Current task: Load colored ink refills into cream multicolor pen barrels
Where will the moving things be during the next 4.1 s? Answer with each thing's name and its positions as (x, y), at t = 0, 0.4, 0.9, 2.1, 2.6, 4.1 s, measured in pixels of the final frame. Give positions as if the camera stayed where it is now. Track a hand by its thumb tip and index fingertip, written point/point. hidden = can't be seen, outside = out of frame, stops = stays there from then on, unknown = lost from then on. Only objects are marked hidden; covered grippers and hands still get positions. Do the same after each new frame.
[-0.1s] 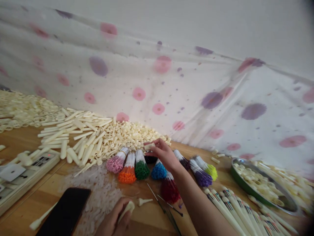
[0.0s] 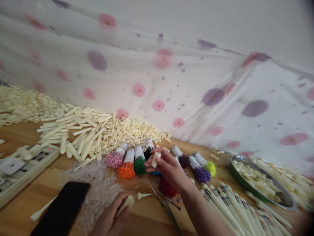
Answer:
cream pen barrel: (125, 206) (140, 219) (140, 221) outside (144, 227) (144, 219)
cream slotted pen top: (156, 159) (153, 203) (151, 206) (153, 217) (150, 222) hidden
left hand: (129, 203)/(132, 200) (144, 219)/(148, 222) (143, 223)/(149, 216) (146, 220)/outside (151, 228)/outside (146, 220)/outside
right hand: (154, 155)/(152, 152) (156, 205)/(154, 196) (150, 211)/(150, 207) (150, 210)/(148, 215) (147, 203)/(153, 223) (149, 198)/(151, 213)

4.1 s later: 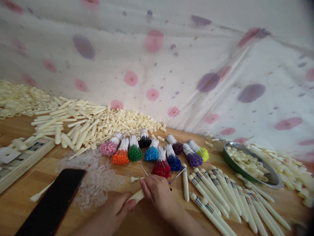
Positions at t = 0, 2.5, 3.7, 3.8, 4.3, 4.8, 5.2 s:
cream pen barrel: (136, 197) (121, 205) (102, 172) (102, 172) (103, 174) (115, 178) (119, 181)
cream slotted pen top: hidden (130, 186) (100, 152) (100, 152) (104, 151) (125, 170) (129, 176)
pink ink refill: hidden hidden hidden hidden hidden (140, 160) (146, 168)
left hand: (137, 198)/(133, 213) (129, 192)/(130, 207) (101, 156)/(108, 153) (102, 155)/(108, 152) (107, 154)/(112, 154) (120, 178)/(121, 173) (122, 182)/(124, 178)
right hand: (140, 180)/(144, 193) (132, 175)/(129, 179) (110, 150)/(108, 149) (110, 154)/(107, 151) (114, 164)/(112, 161) (155, 158)/(157, 157) (163, 164)/(165, 164)

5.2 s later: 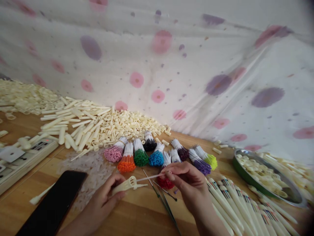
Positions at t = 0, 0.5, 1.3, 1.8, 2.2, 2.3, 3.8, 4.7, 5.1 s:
cream slotted pen top: (131, 183) (131, 191) (130, 185) (132, 186) (133, 187) (133, 187) (129, 184) (132, 186) (133, 188)
pink ink refill: (151, 177) (143, 190) (137, 185) hidden hidden hidden hidden hidden hidden
left hand: (124, 189)/(126, 185) (124, 193)/(122, 189) (119, 187)/(121, 185) (118, 188)/(122, 187) (117, 188)/(123, 187) (117, 188)/(123, 188) (116, 185)/(120, 188) (118, 187)/(123, 189) (119, 188)/(124, 192)
right hand: (169, 173)/(172, 174) (155, 194)/(155, 198) (141, 187)/(138, 185) (138, 188)/(135, 185) (141, 189)/(136, 188) (140, 189)/(136, 188) (135, 194)/(133, 187) (139, 188)/(133, 189) (142, 189)/(139, 192)

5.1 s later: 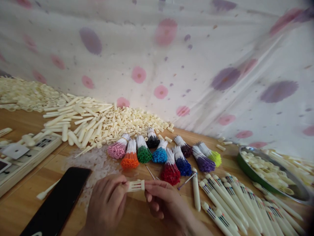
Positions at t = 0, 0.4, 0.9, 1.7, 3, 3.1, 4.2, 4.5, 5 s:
cream pen barrel: (127, 187) (127, 192) (127, 193) (127, 188) (124, 188) (123, 185) (114, 203) (115, 205) (122, 189)
cream slotted pen top: (137, 186) (138, 191) (138, 192) (137, 185) (136, 179) (132, 175) (115, 216) (115, 221) (118, 166)
left hand: (123, 185)/(129, 189) (126, 188)/(131, 193) (122, 190)/(130, 195) (123, 186)/(130, 190) (129, 185)/(128, 185) (128, 182)/(125, 183) (124, 197)/(117, 199) (123, 199)/(115, 202) (125, 171)/(125, 172)
right hand: (147, 187)/(143, 189) (141, 195)/(139, 194) (143, 198)/(141, 200) (140, 190)/(135, 192) (150, 172)/(148, 168) (149, 165)/(149, 167) (134, 155)/(137, 156) (135, 161)/(134, 156) (136, 161)/(138, 159)

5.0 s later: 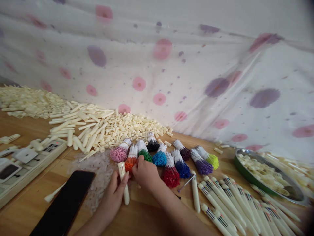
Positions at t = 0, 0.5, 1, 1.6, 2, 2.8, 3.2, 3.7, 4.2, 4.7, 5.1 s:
cream pen barrel: (126, 191) (128, 190) (130, 184) (133, 189) (132, 189) (135, 192) (132, 191) (133, 191) (133, 192) (136, 194) (134, 192)
cream slotted pen top: (122, 169) (125, 168) (140, 180) (144, 187) (144, 188) (147, 191) (144, 189) (145, 190) (145, 191) (148, 194) (145, 191)
orange ink refill: hidden (136, 160) (167, 173) (160, 187) (161, 187) (149, 192) (148, 190) (149, 192) (151, 193) (149, 195) hidden
left hand: (128, 173)/(127, 174) (131, 171)/(131, 172) (134, 185)/(135, 181) (134, 189)/(139, 183) (133, 190)/(139, 183) (135, 193)/(140, 186) (136, 193)/(139, 185) (135, 193)/(139, 186) (133, 194)/(139, 186) (135, 194)/(141, 187) (132, 192)/(138, 186)
right hand: (138, 164)/(139, 163) (140, 172)/(140, 175) (182, 170)/(190, 188) (169, 182)/(180, 195) (170, 182)/(181, 195) (162, 186)/(170, 201) (159, 184)/(159, 193) (157, 189)/(150, 189) (154, 194)/(148, 194) (153, 196)/(152, 209) (156, 202)/(146, 198)

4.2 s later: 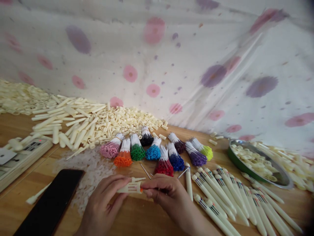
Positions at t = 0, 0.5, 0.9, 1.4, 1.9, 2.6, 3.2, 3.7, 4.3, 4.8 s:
cream pen barrel: (123, 189) (125, 191) (123, 189) (110, 181) (112, 184) (116, 181) (120, 186) (122, 185) (124, 187) (124, 187)
cream slotted pen top: (135, 187) (137, 191) (135, 188) (115, 168) (118, 173) (124, 172) (132, 187) (132, 186) (134, 188) (134, 189)
green ink refill: hidden hidden hidden hidden hidden (147, 167) (148, 198) (150, 192) stops
left hand: (123, 191)/(129, 183) (125, 191)/(131, 184) (121, 189)/(128, 182) (119, 176)/(114, 175) (119, 182)/(115, 180) (124, 179)/(122, 177) (122, 185)/(129, 179) (122, 185)/(131, 175) (123, 188)/(133, 178) (123, 188)/(134, 179)
right hand: (143, 191)/(138, 190) (142, 192)/(141, 206) (145, 199)/(136, 195) (143, 152)/(144, 151) unknown

